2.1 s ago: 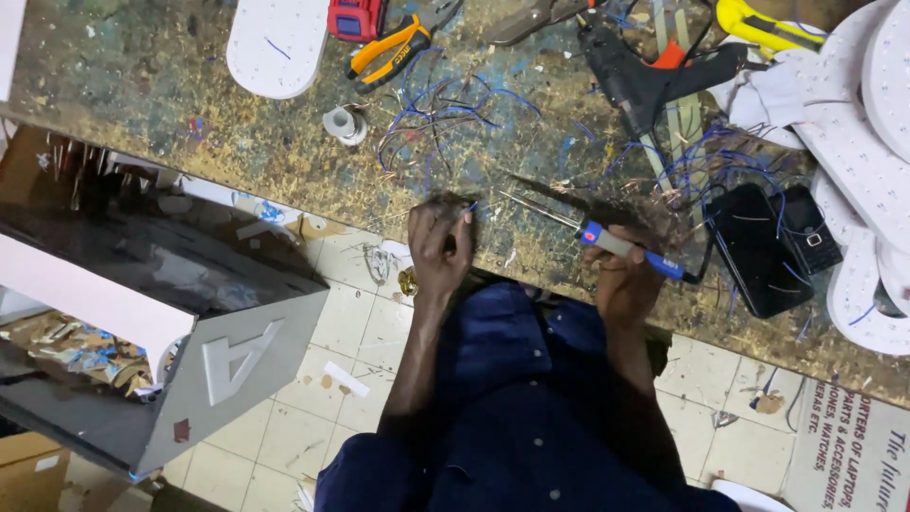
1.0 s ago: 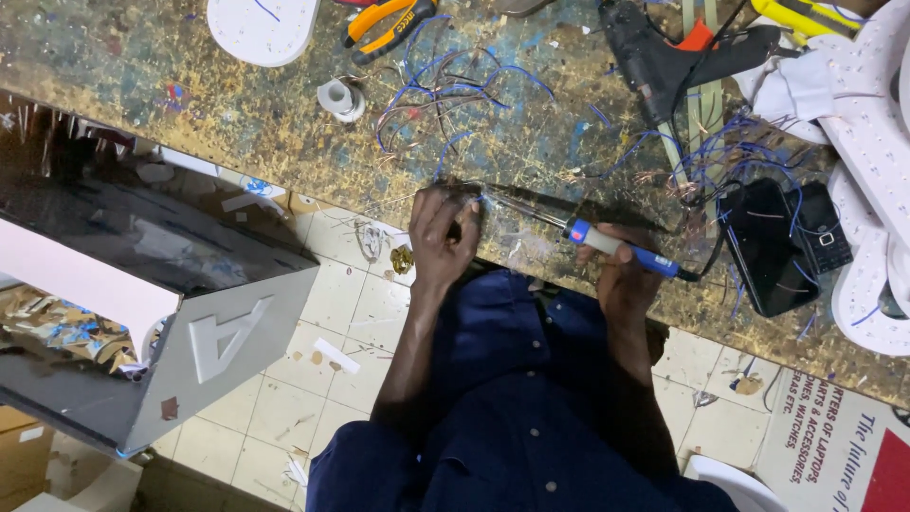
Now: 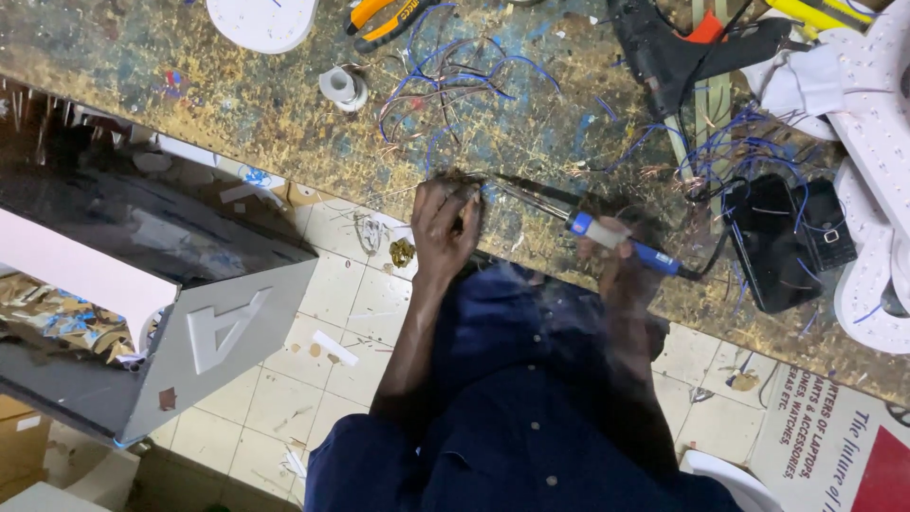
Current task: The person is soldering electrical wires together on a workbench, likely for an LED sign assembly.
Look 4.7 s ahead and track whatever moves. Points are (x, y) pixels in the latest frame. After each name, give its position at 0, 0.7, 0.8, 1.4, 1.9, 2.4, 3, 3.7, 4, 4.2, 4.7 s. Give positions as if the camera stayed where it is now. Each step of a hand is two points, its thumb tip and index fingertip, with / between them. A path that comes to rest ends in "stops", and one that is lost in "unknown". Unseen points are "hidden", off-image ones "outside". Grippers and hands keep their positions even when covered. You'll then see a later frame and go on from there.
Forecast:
blue and grey soldering iron: (583, 225) (584, 227) (581, 226) (582, 223) (580, 225) (578, 227) (578, 225) (602, 218) (613, 216) (615, 215) (634, 211)
short blue wire: (479, 189) (481, 190) (481, 191) hidden hidden (481, 188) (480, 186) (449, 187) (406, 110) (462, 49) hidden
left hand: (474, 193)/(475, 195) (475, 193)/(478, 191) (475, 192)/(477, 191) (466, 198)/(465, 200) (479, 197)/(472, 191) (480, 192)/(475, 199) (476, 190)/(475, 191) (443, 192)/(439, 188) (397, 120)/(395, 114) (466, 58)/(454, 53) (469, 83)/(463, 59)
right hand: (611, 235)/(612, 232) (609, 233)/(594, 232) (614, 235)/(599, 234) (614, 236)/(603, 224) (657, 260)/(632, 248) (607, 240)/(600, 232) (612, 246)/(600, 228) (643, 238)/(626, 219) (657, 240)/(634, 215) (662, 242)/(638, 212) (681, 239)/(657, 205)

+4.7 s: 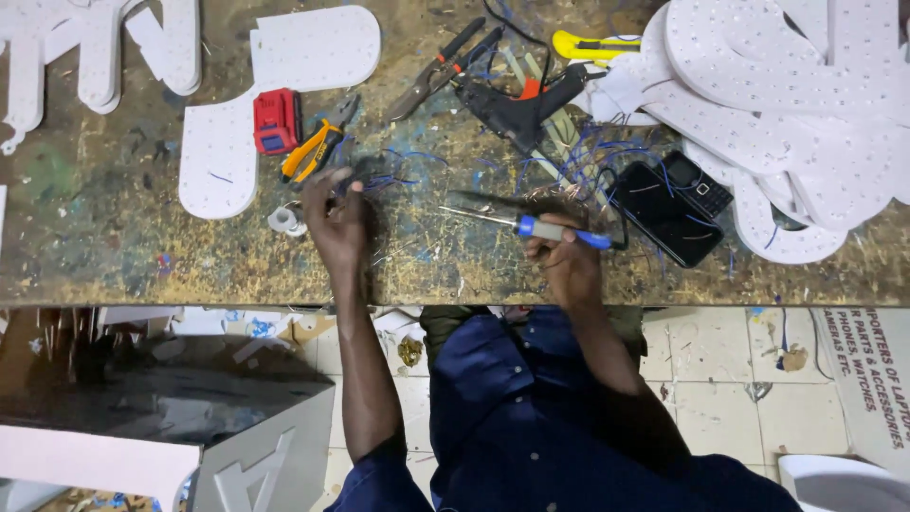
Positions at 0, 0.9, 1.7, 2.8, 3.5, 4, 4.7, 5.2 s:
blue and grey soldering iron: (528, 226) (612, 203) (592, 211) (501, 254) (491, 260) (489, 259) (489, 259) (496, 251)
thin blue wire: hidden (517, 149) (496, 198) (404, 268) (402, 271) (403, 271) (402, 272) (407, 304)
left hand: (356, 181)/(346, 168) (525, 174)/(517, 164) (504, 218)/(502, 206) (402, 269)/(398, 275) (399, 270)/(393, 281) (399, 272)/(394, 281) (398, 270)/(393, 281) (394, 262)/(393, 277)
right hand: (570, 233)/(545, 215) (651, 225)/(633, 198) (634, 229)/(614, 206) (532, 255)/(522, 246) (515, 270)/(507, 259) (515, 265)/(504, 255) (517, 265)/(510, 254) (524, 257)/(514, 246)

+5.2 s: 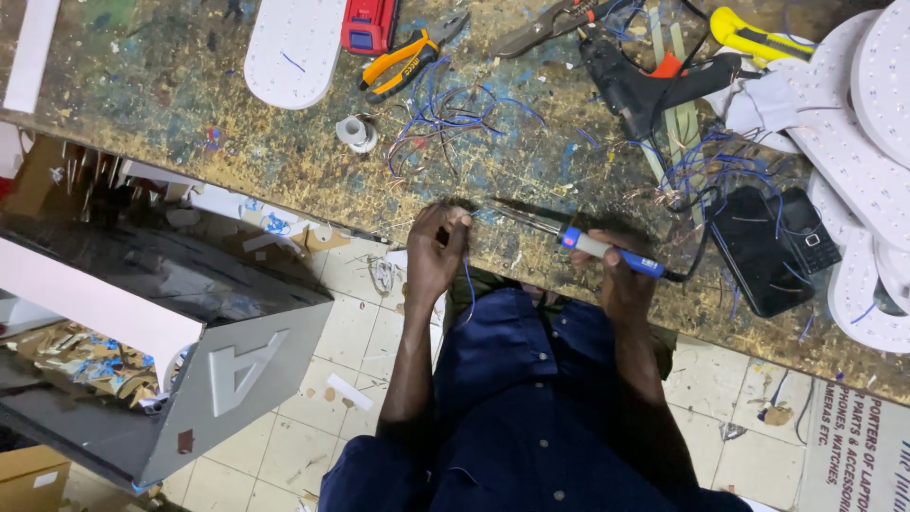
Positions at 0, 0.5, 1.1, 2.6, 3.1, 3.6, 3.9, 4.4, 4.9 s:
blue and grey soldering iron: (573, 238) (578, 237) (622, 221) (705, 229) (708, 228) (698, 234) (698, 234) (675, 230) (621, 226)
thin blue wire: (466, 265) (457, 262) (472, 126) hidden hidden hidden hidden hidden hidden
blue wire with stripped ends: hidden hidden hidden (654, 144) (630, 151) (590, 199) (612, 204) (471, 168) (485, 210)
left hand: (466, 216)/(460, 232) (461, 215)/(464, 218) (460, 131)/(455, 138) (643, 158)/(634, 131) (622, 154)/(625, 148) (549, 204)/(526, 194) (611, 222)/(619, 214) (473, 170)/(470, 182) (484, 208)/(487, 205)
right hand: (603, 254)/(594, 237) (608, 251)/(599, 235) (667, 245)/(644, 217) (742, 259)/(731, 227) (744, 261)/(733, 230) (737, 264)/(723, 232) (739, 264)/(725, 233) (718, 256)/(700, 228) (670, 246)/(649, 221)

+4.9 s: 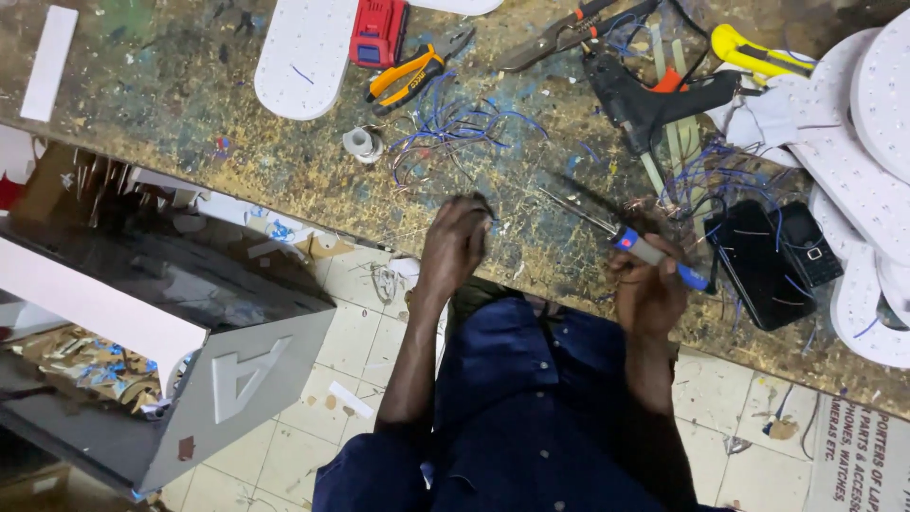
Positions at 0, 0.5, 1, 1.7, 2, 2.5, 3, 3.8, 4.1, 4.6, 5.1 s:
blue and grey soldering iron: (626, 239) (670, 229) (651, 231) (610, 227) (608, 229) (607, 228) (606, 228) (604, 230) (604, 229) (618, 228) (628, 230)
blue wire with stripped ends: (491, 222) (576, 166) (512, 179) (520, 185) (521, 182) (520, 180) (520, 179) (521, 181) (517, 184) (514, 189) (481, 207)
left hand: (489, 221)/(492, 217) (572, 166)/(574, 161) (504, 183)/(505, 178) (517, 186)/(518, 186) (519, 184)/(519, 184) (517, 182)/(519, 186) (516, 182)/(519, 184) (515, 182)/(517, 185) (513, 181)/(519, 183) (513, 188)/(520, 187) (492, 172)/(492, 169)
right hand: (674, 260)/(653, 234) (706, 259)/(692, 231) (692, 259)/(674, 230) (645, 248)/(632, 227) (643, 247)/(628, 229) (641, 248)/(627, 229) (640, 247)/(626, 229) (638, 248)/(625, 230) (638, 248)/(624, 230) (655, 250)/(639, 228) (662, 253)/(649, 229)

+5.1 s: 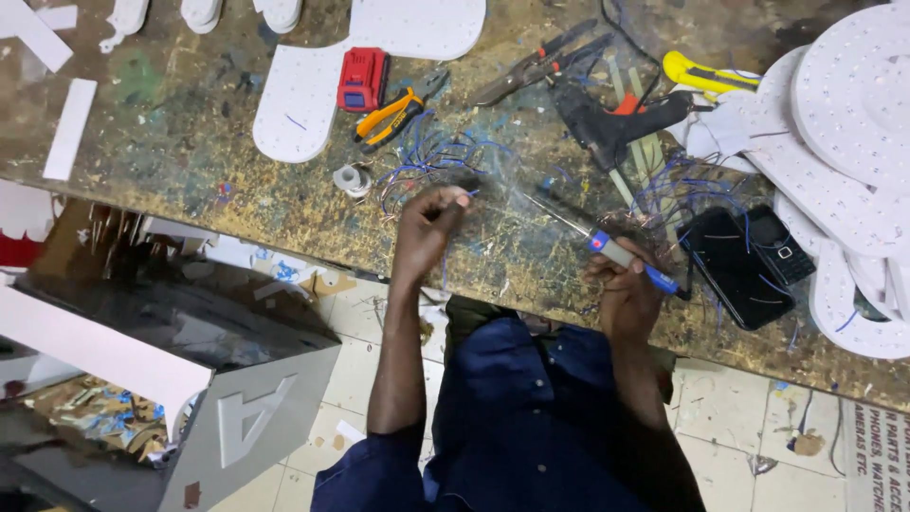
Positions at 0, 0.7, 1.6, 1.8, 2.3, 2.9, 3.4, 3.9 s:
blue and grey soldering iron: (600, 242) (630, 237) (732, 232) (728, 234) (672, 242) (645, 246) (590, 246) (578, 251)
blue wire with stripped ends: (458, 228) (521, 158) hidden hidden hidden hidden hidden hidden
thin brown wire: hidden hidden (694, 174) (667, 182) (487, 237) (510, 216) (471, 210) (464, 223)
left hand: (464, 195)/(465, 193) (530, 172)/(526, 156) (702, 163)/(689, 162) (672, 176)/(666, 170) (493, 235)/(481, 224) (508, 220)/(509, 213) (464, 215)/(469, 217) (451, 229)/(455, 229)
right hand: (633, 261)/(620, 239) (666, 272)/(655, 241) (745, 286)/(754, 251) (743, 286)/(750, 250) (704, 285)/(703, 249) (679, 281)/(671, 248) (625, 268)/(611, 245) (613, 271)/(597, 252)

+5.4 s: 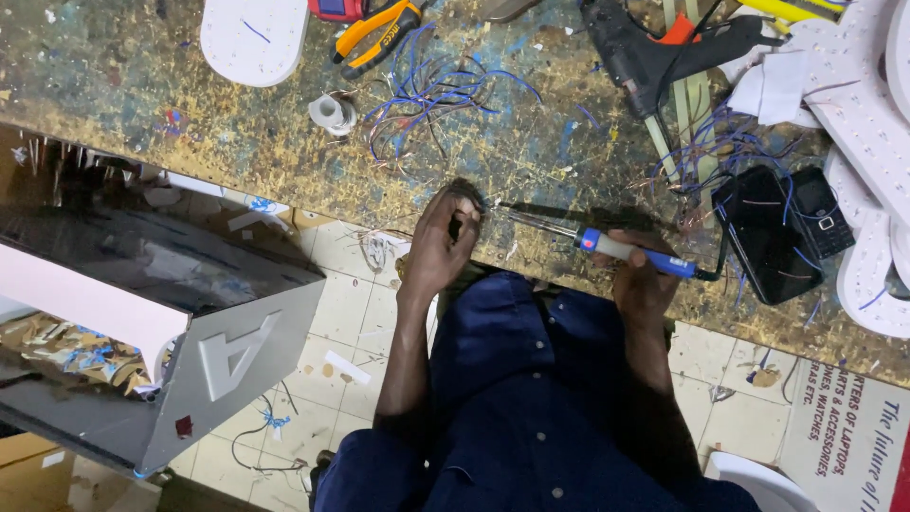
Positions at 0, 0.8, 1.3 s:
left hand: (470, 217)/(469, 218) (473, 215)/(466, 217) (473, 226)/(466, 185)

